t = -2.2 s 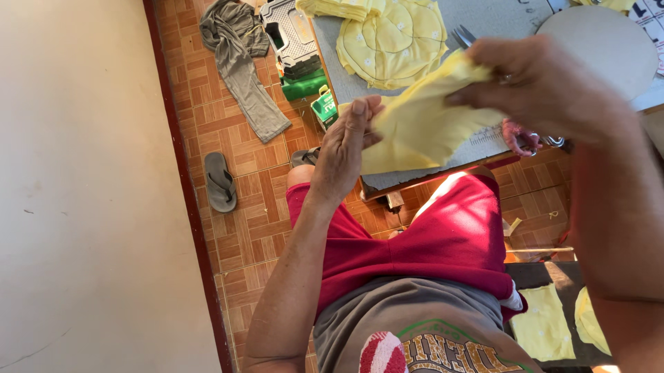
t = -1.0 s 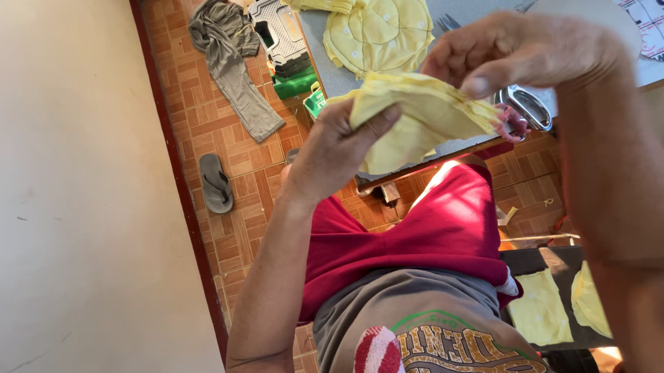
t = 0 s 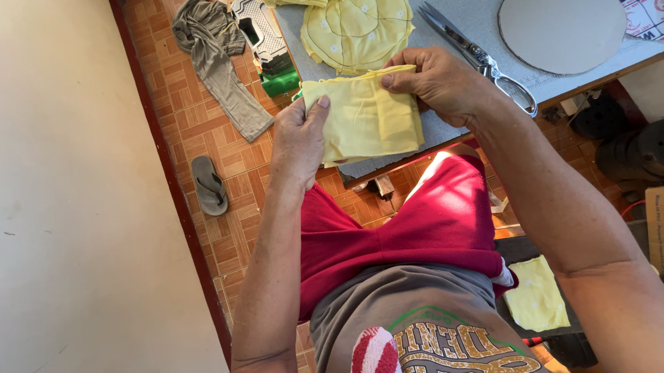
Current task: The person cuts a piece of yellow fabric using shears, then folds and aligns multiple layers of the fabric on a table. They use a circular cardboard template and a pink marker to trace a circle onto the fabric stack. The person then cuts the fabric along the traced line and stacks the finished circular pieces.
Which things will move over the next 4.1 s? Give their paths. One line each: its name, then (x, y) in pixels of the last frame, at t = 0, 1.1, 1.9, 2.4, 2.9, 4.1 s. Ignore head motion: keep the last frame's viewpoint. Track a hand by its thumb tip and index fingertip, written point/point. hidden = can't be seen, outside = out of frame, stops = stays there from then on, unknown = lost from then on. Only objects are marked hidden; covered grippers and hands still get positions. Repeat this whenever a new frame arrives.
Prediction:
left hand: (325, 98)/(337, 96) (330, 104)/(329, 101) (332, 113)/(298, 91) (330, 112)/(310, 102) (346, 134)/(321, 108) (392, 133)/(381, 129)
right hand: (384, 80)/(382, 77) (392, 68)/(391, 68) (376, 178)/(370, 134) (364, 165)/(359, 144) (423, 114)/(411, 103) (438, 157)/(416, 133)

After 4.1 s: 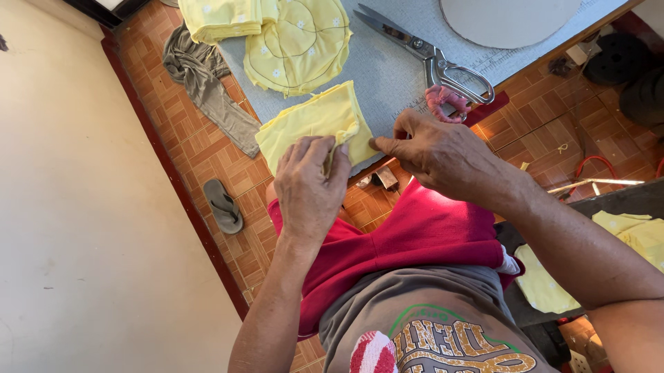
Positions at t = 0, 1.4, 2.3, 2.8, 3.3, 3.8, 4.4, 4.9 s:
stack of yellow fabric rectangles: (309, 124) (309, 124) (309, 124) (327, 135) (324, 137) (328, 128) stops
single yellow fabric piece: (338, 140) (162, 10) (240, 17) stops
left hand: (347, 147)/(336, 145) outside (250, 166)/(244, 160) (289, 149)/(290, 146) (271, 138)/(271, 137) (365, 195)/(333, 140) (336, 164)/(305, 123) (350, 160)/(314, 119)
right hand: (401, 161)/(374, 142) (368, 148)/(359, 119) (369, 111)/(371, 100) (377, 82)/(376, 77) (351, 87)/(359, 86) (354, 165)/(335, 130) (357, 152)/(347, 116) (432, 61)/(449, 57)

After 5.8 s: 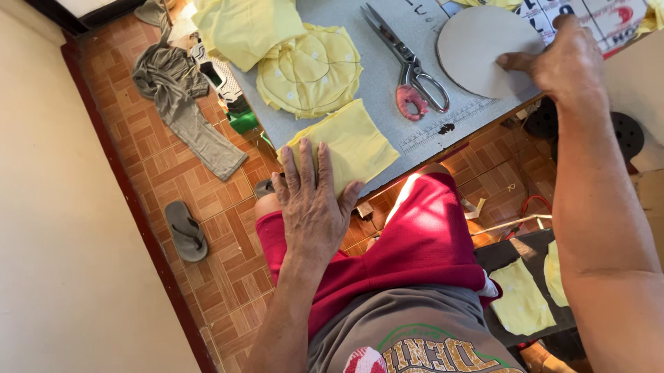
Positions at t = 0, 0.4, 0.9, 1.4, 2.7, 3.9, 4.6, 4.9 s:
grey cardboard circle template: (490, 51) (499, 43) (374, 195) (372, 194) (372, 213) (300, 119) stops
left hand: (362, 184)/(321, 148) (361, 184)/(322, 146) (306, 226)/(310, 209) (308, 226)/(310, 211) (320, 243)/(314, 239) (258, 146)/(250, 134) stops
right hand: (498, 66)/(563, 28) (566, 25)/(573, 19) (443, 179)/(444, 175) (442, 181)/(443, 179) (440, 202)/(442, 199) (366, 99)/(364, 100) (348, 96)/(354, 102) (348, 97)/(355, 103)

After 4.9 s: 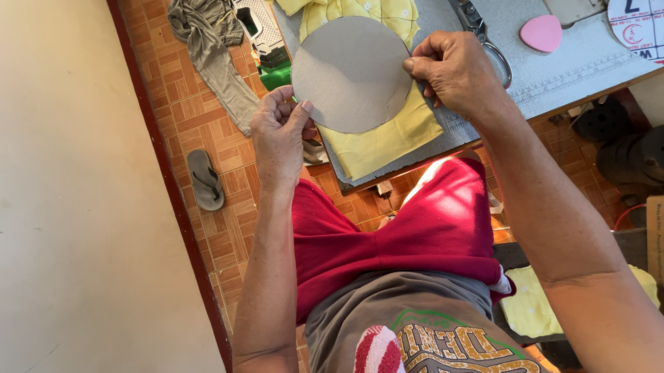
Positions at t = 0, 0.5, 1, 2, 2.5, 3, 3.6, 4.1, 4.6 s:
left hand: (305, 100)/(300, 89) (305, 102)/(298, 90) (306, 102)/(298, 89) (302, 92)/(292, 81) (300, 92)/(291, 81) (303, 92)/(294, 83) (303, 92)/(294, 82) (359, 92)/(382, 72) (356, 102)/(374, 85)
right hand: (407, 62)/(412, 70) (405, 62)/(410, 69) (405, 62)/(410, 70) (419, 38)/(410, 50) (417, 44)/(408, 54) (414, 50)/(405, 56) (408, 62)/(404, 56) (403, 78)/(405, 64) (510, 57)/(525, 33)

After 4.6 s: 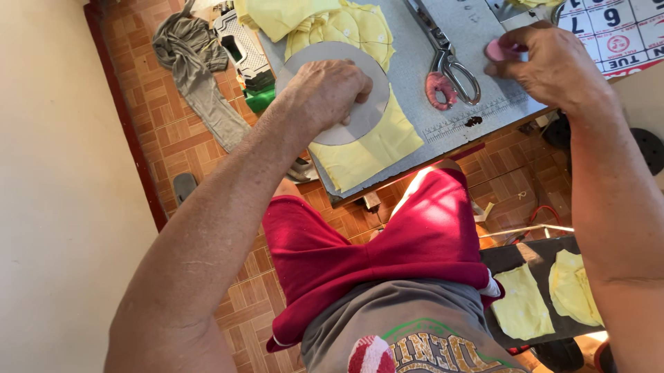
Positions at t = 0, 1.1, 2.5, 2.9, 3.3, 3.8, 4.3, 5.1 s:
pink tailor's chalk marker: (502, 50) (367, 98) (299, 143) (306, 149) (328, 152) (357, 145) (379, 126) (400, 58)
left hand: (344, 115)/(360, 98) (347, 118)/(369, 94) (336, 118)/(364, 91) (336, 127)/(361, 93) (335, 126)/(363, 90) (331, 127)/(361, 91) stops
right hand: (487, 70)/(499, 48) (381, 96)/(379, 91) (317, 144)/(326, 132) (327, 153)/(335, 141) (348, 157)/(353, 144) (392, 139)/(377, 131) (413, 107)/(389, 108) (421, 66)/(414, 47)

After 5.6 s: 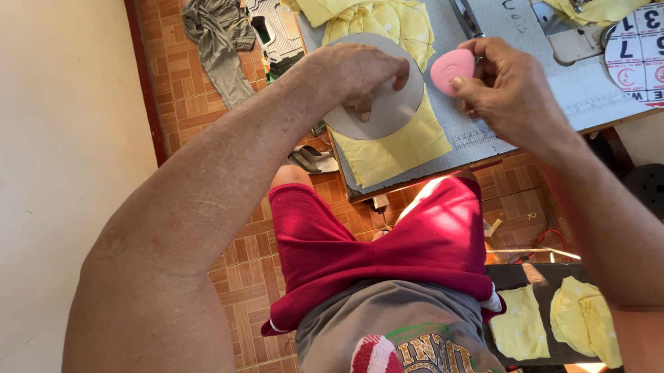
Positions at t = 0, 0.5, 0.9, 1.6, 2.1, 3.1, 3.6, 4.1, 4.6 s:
grey cardboard circle template: (369, 87) (369, 87) (369, 87) (369, 87) (369, 87) (369, 87) (369, 87) (372, 87) outside
pink tailor's chalk marker: (452, 72) (361, 132) (337, 129) (344, 137) (372, 143) (418, 109) (468, 52) (528, 61) (526, 56)
left hand: (358, 120)/(396, 85) (355, 110)/(409, 89) (346, 117)/(408, 91) (360, 112)/(399, 91) (351, 121)/(404, 92) (349, 127)/(401, 95) (355, 131)/(401, 95) (319, 85)/(307, 88) outside/(264, 6)
right hand: (453, 80)/(457, 55) (373, 146)/(362, 110) (348, 145)/(342, 111) (360, 155)/(349, 126) (406, 145)/(379, 135) (443, 103)/(419, 96) (484, 57)/(483, 47) (550, 72)/(545, 57) (546, 72)/(540, 58)

